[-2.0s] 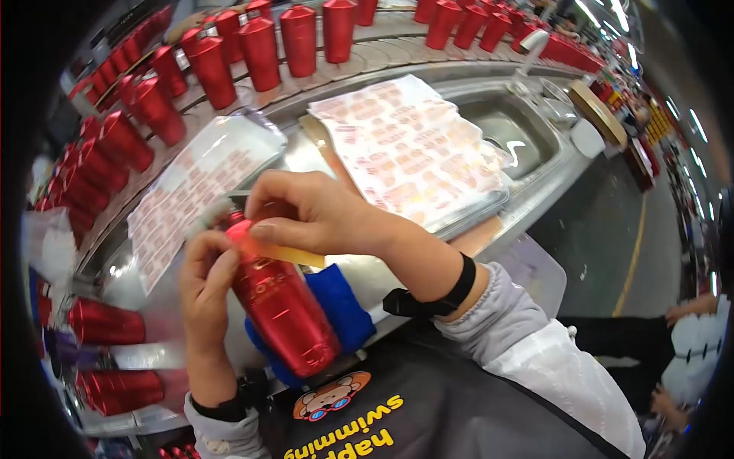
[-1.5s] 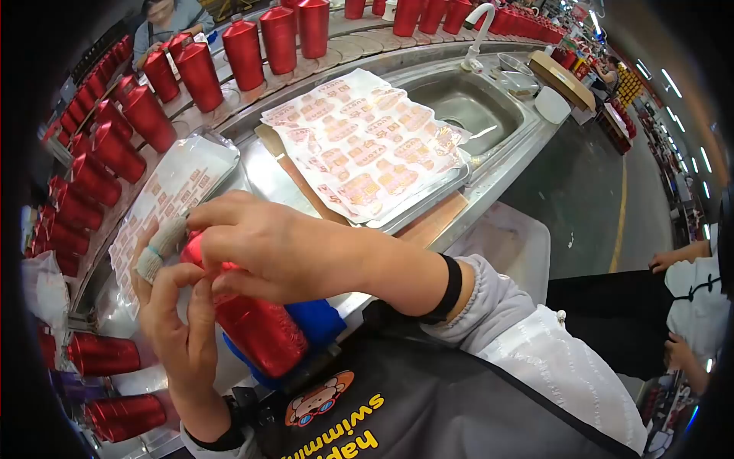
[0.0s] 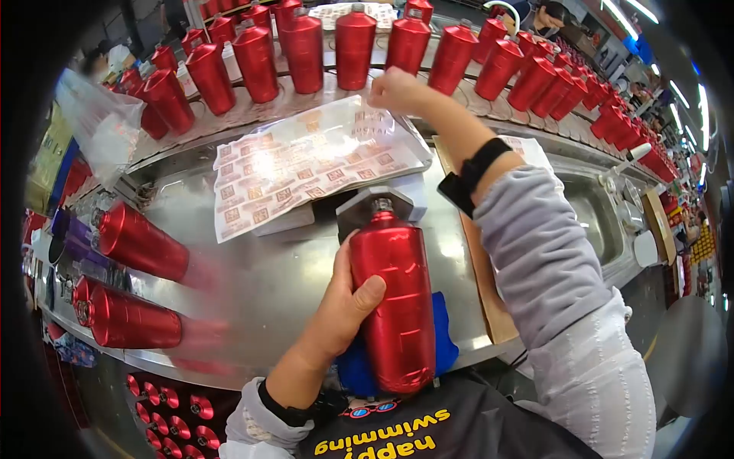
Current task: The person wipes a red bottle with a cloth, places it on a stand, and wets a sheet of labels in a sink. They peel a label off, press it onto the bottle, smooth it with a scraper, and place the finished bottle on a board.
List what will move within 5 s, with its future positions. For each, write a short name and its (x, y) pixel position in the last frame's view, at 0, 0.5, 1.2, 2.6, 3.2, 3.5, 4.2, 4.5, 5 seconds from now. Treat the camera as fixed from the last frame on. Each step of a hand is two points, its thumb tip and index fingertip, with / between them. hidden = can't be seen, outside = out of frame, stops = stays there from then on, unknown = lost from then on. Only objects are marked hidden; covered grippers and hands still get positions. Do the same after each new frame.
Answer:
red bottle: (392, 298) (398, 306) (388, 287) (377, 297) (376, 297) (377, 299) (380, 297) (380, 302) (375, 293)
clear label with gold lettering: (374, 124) (363, 121) (460, 288) (400, 279) (397, 274) (400, 278) (401, 279) (401, 279) (437, 263)
left hand: (379, 280)/(368, 233) (372, 272)/(365, 233) (370, 271)/(388, 240) (395, 285)/(350, 232) (402, 296)/(348, 235) (389, 269)/(354, 225) (375, 247)/(366, 215) (384, 258)/(387, 225) (396, 275)/(379, 235)
right hand: (370, 104)/(376, 101) (360, 103)/(363, 98) (490, 255)/(497, 238) (412, 246)/(423, 244) (427, 276)/(427, 225) (420, 247)/(417, 216) (446, 230)/(437, 229) (441, 237)/(427, 230) (475, 238)/(480, 226)

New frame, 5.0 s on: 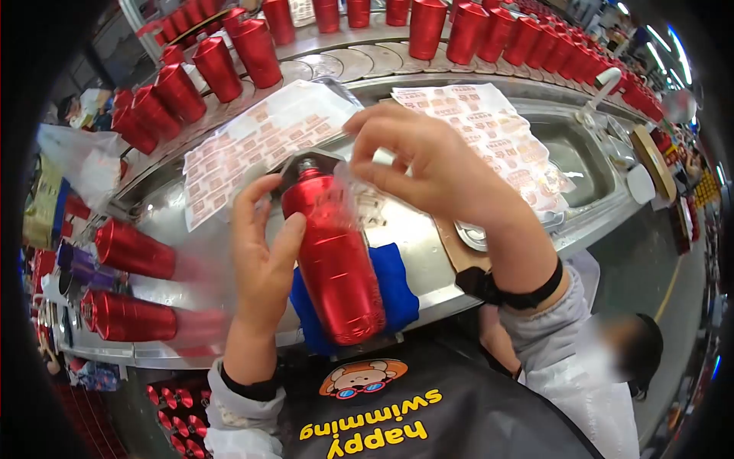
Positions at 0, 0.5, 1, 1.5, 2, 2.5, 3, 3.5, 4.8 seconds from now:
red bottle: (333, 255) (317, 289) (151, 265) stops
red bottle: hidden hidden hidden hidden hidden (287, 49) (217, 142) (341, 285) (326, 261)
clear label with gold lettering: (356, 204) (370, 160) (383, 123) (370, 235) (402, 234) (429, 233) (421, 300) (434, 330) (443, 304)
left hand: (304, 217)/(290, 187) (243, 254)/(271, 226) (151, 263)/(108, 274) (138, 52)/(119, 47) (254, 20)/(255, 13) (260, 0)/(257, 4) (140, 52)/(156, 43) (301, 174)/(328, 189) (435, 310)/(440, 291)
right hand: (368, 166)/(373, 153) (426, 103)/(433, 103) (391, 100)/(400, 102) (384, 231)/(389, 220) (453, 226)/(458, 220) (470, 248)/(476, 241) (464, 331)/(473, 323) (459, 355)/(470, 348) (462, 306)/(460, 296)

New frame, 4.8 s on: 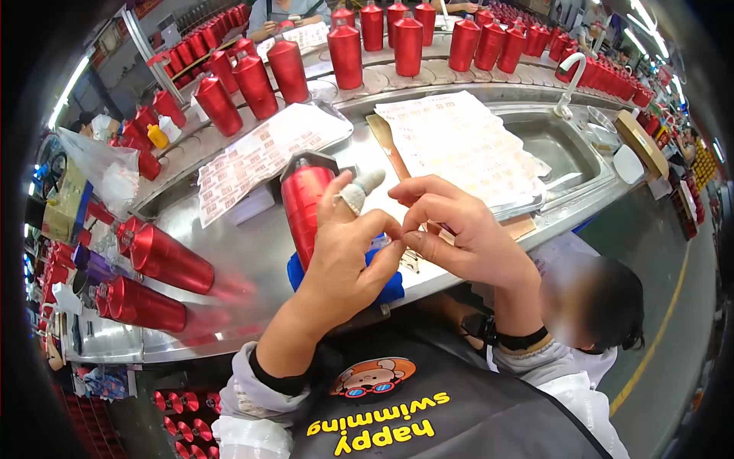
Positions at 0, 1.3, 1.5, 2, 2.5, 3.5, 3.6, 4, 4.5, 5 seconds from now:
red bottle: (307, 207) (325, 238) (326, 239) (324, 226) (332, 230) (328, 228) (327, 227) (331, 228) (346, 234) (335, 227)
clear label with gold lettering: (409, 255) (457, 219) (472, 213) (362, 320) hidden hidden hidden hidden (459, 260) (536, 167)
left hand: (394, 246)/(396, 229) (315, 218)/(285, 191) (314, 213)/(296, 192) (313, 208)/(304, 190) (318, 207)/(319, 194) (314, 206)/(315, 196) (313, 205)/(314, 196) (311, 205)/(319, 199) (315, 202)/(332, 197) (303, 209)/(303, 197)
right hand: (414, 237)/(411, 230) (479, 208)/(484, 203) (486, 208)/(489, 202) (372, 321)/(377, 308) (377, 335)/(381, 322) (375, 321)/(380, 310) (374, 319)/(378, 308) (383, 326)/(388, 318) (469, 256)/(473, 247) (544, 165)/(547, 168)

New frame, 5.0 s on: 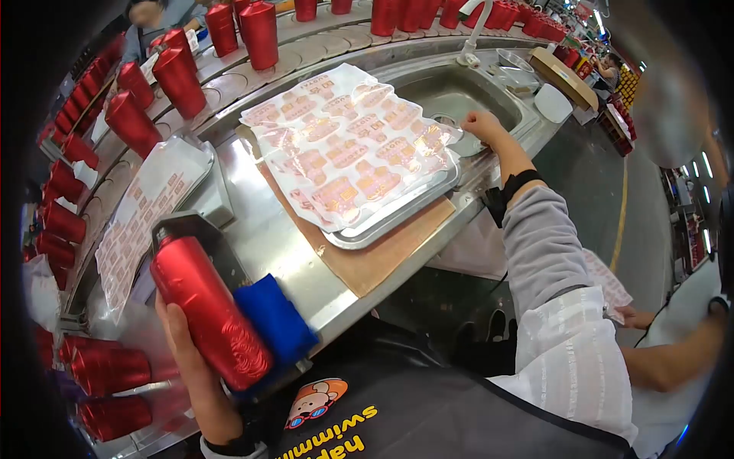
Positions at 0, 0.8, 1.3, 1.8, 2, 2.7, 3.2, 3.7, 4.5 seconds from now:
red bottle: (209, 310) (208, 307) (222, 317) (216, 331) (210, 334) (199, 331) (208, 321) (201, 316) (197, 308)
clear label with gold lettering: (450, 130) (469, 142) (421, 166) (222, 287) (190, 290) (182, 315) (188, 301) (186, 289) (187, 289)
left hand: (168, 306)/(173, 276) (164, 304)/(175, 276) (163, 304)/(186, 281) (170, 307)/(179, 270) (164, 304)/(172, 261) (152, 331)/(155, 280) (179, 311)/(163, 274) (176, 307)/(158, 268) (157, 262)/(166, 243)
right hand: (459, 126)/(464, 127) (462, 127)/(464, 123) (467, 113)/(470, 109) (230, 257)/(234, 238) (196, 273)/(197, 256) (169, 285)/(172, 272) (170, 270)/(175, 261) (195, 296)/(200, 229) (194, 296)/(196, 228)

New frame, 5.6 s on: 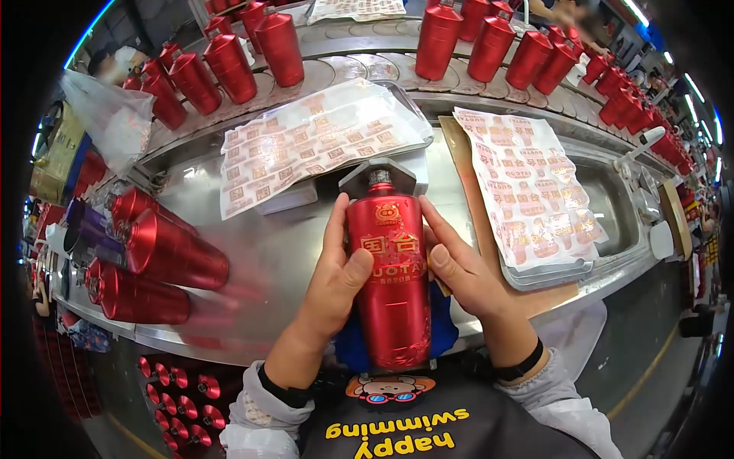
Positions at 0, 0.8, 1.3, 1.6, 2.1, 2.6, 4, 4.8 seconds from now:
left hand: (367, 249)/(349, 199) (380, 208)/(372, 188) (380, 206)/(374, 187) (373, 199)/(373, 186) (390, 233)/(357, 188) (369, 206)/(362, 180) (362, 228)/(349, 201) (344, 245)/(346, 207)
right hand: (433, 251)/(424, 202) (422, 265)/(424, 204) (420, 264)/(421, 202) unknown

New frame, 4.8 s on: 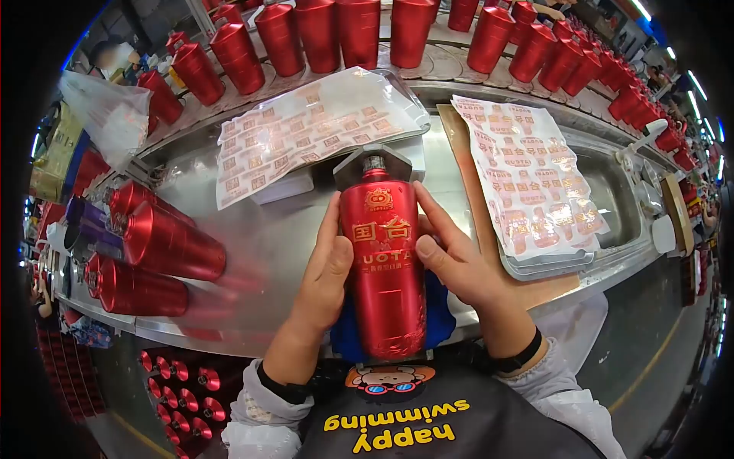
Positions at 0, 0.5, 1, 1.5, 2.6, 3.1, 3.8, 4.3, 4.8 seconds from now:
yellow scraper: hidden hidden hidden hidden (408, 192) (445, 199) (436, 197) (438, 198) (443, 205)
left hand: (338, 233)/(342, 195) (345, 268)/(334, 205) (339, 204)/(342, 177) (363, 195)/(360, 174) (341, 216)/(325, 174) (379, 185)/(367, 179) (374, 190)/(371, 173) (382, 191)/(373, 176) (383, 188)/(373, 177)
right hand: (418, 238)/(415, 191) (432, 264)/(425, 214) (397, 261)/(390, 195) (413, 230)/(417, 176) (399, 167)/(405, 148) (441, 178)/(441, 163) (427, 182)/(423, 165) (434, 180)/(433, 164) (441, 188)/(439, 171)

